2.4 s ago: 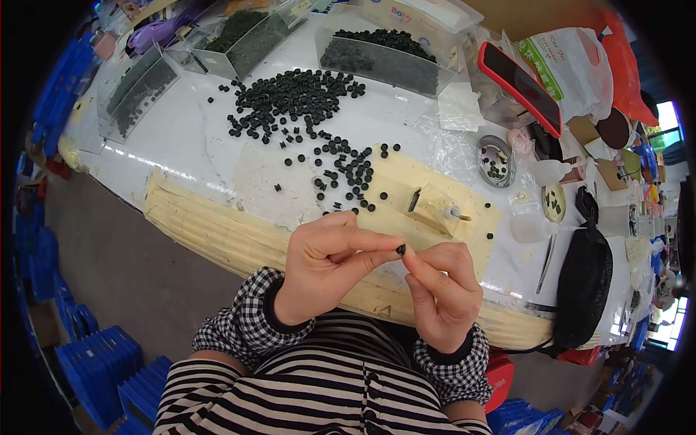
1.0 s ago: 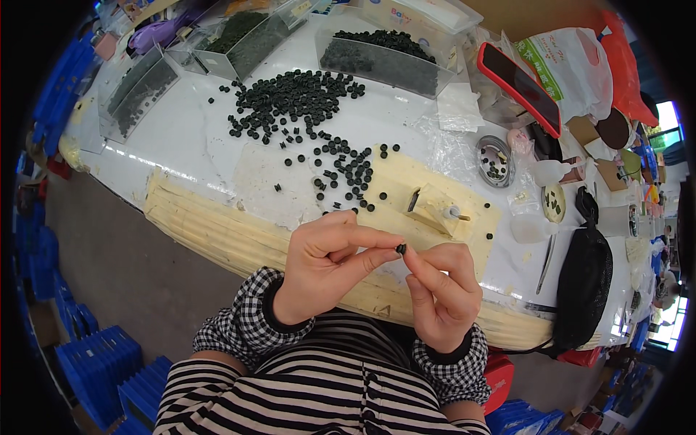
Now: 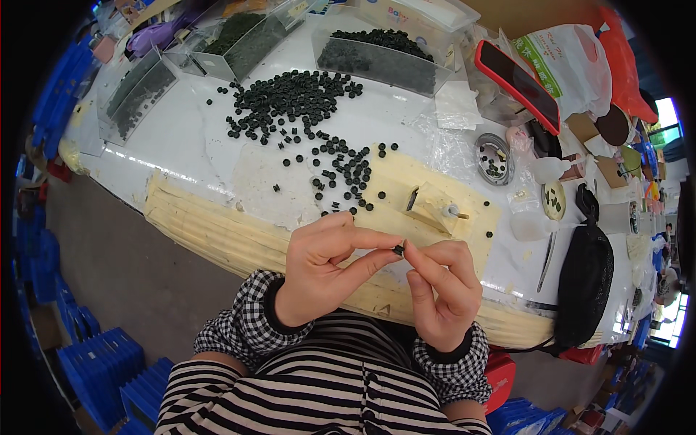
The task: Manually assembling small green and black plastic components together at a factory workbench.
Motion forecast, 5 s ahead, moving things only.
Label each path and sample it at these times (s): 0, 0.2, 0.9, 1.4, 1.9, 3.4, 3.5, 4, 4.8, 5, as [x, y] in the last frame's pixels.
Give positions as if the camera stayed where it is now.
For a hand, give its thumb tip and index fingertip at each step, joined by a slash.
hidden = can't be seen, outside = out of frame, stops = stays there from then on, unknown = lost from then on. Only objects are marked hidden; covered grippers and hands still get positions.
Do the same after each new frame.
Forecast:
thin needle applicator with brass handle: [461, 215] [461, 215] [461, 215] [461, 215] [461, 215] [450, 249] [451, 250] [447, 252] [462, 241] [467, 238]
small round black-green plastic component: [398, 250] [399, 251] [366, 212] hidden hidden hidden hidden hidden hidden hidden
small round black-green plastic component: hidden hidden hidden hidden [356, 253] [398, 241] [398, 241] [400, 246] [399, 241] [397, 238]
left hand: [385, 257]/[394, 237] [386, 256]/[393, 238] [358, 222]/[362, 207] [287, 183]/[305, 159] [346, 223]/[380, 228] [385, 233]/[410, 227] [384, 233]/[409, 228] [386, 238]/[411, 232] [383, 237]/[407, 225] [385, 242]/[405, 225]
right hand: [406, 270]/[406, 245] [405, 269]/[406, 244] [412, 266]/[414, 239] [412, 266]/[412, 240] [472, 232]/[480, 206] [466, 252]/[470, 242] stops

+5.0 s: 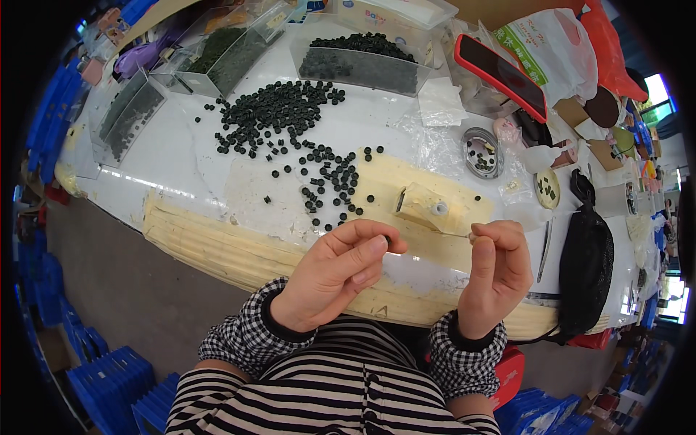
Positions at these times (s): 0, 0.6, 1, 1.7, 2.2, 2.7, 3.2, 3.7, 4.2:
thin needle applicator with brass handle: [456, 235] [451, 232] [425, 252] [420, 252] [464, 216] [449, 214] stops
small round black-green plastic component: [387, 240] [384, 234] [391, 251] [392, 253] [387, 251] [390, 248] [405, 246] [392, 234] [393, 241]
left hand: [375, 245]/[394, 226] [369, 230]/[395, 222] [377, 239]/[399, 248] [379, 240]/[401, 253] [378, 240]/[396, 250] [383, 238]/[394, 242] [390, 253]/[398, 233] [379, 244]/[383, 222] [379, 249]/[385, 231]
right hand: [471, 238]/[475, 231] [465, 236]/[472, 232] [447, 247]/[441, 238] [432, 247]/[433, 242] [474, 221]/[479, 217] [410, 255]/[416, 232] [405, 255]/[415, 241] [401, 262]/[402, 234] [396, 269]/[394, 244]

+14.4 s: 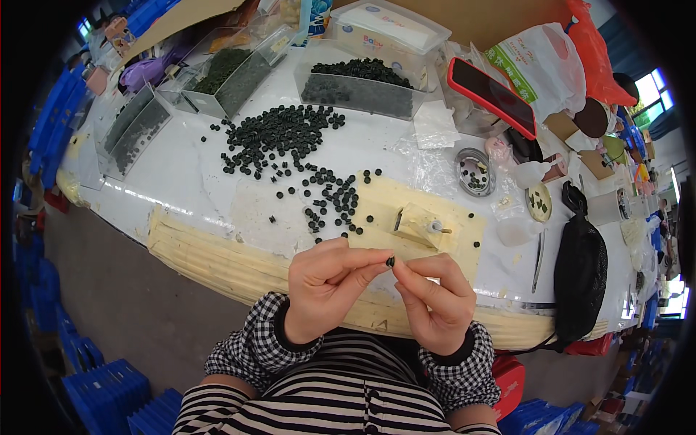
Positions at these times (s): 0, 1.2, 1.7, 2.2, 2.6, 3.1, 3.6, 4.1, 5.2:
small round black-green plastic component: [390, 262] [389, 278] [390, 276] [403, 273] [405, 271] [405, 268] [403, 267] [401, 269] [401, 273]
left hand: [380, 267]/[386, 249] [376, 284]/[386, 269] [379, 281]/[389, 263] [390, 278]/[403, 261] [394, 277]/[404, 259] [393, 275]/[404, 258] [391, 273]/[401, 258] stops
right hand: [396, 283]/[394, 261] [392, 301]/[393, 278] [394, 300]/[394, 275] [405, 296]/[410, 272] [407, 296]/[412, 272] [407, 291]/[412, 268] [407, 291]/[411, 268] [404, 292]/[408, 267] [402, 295]/[405, 271]

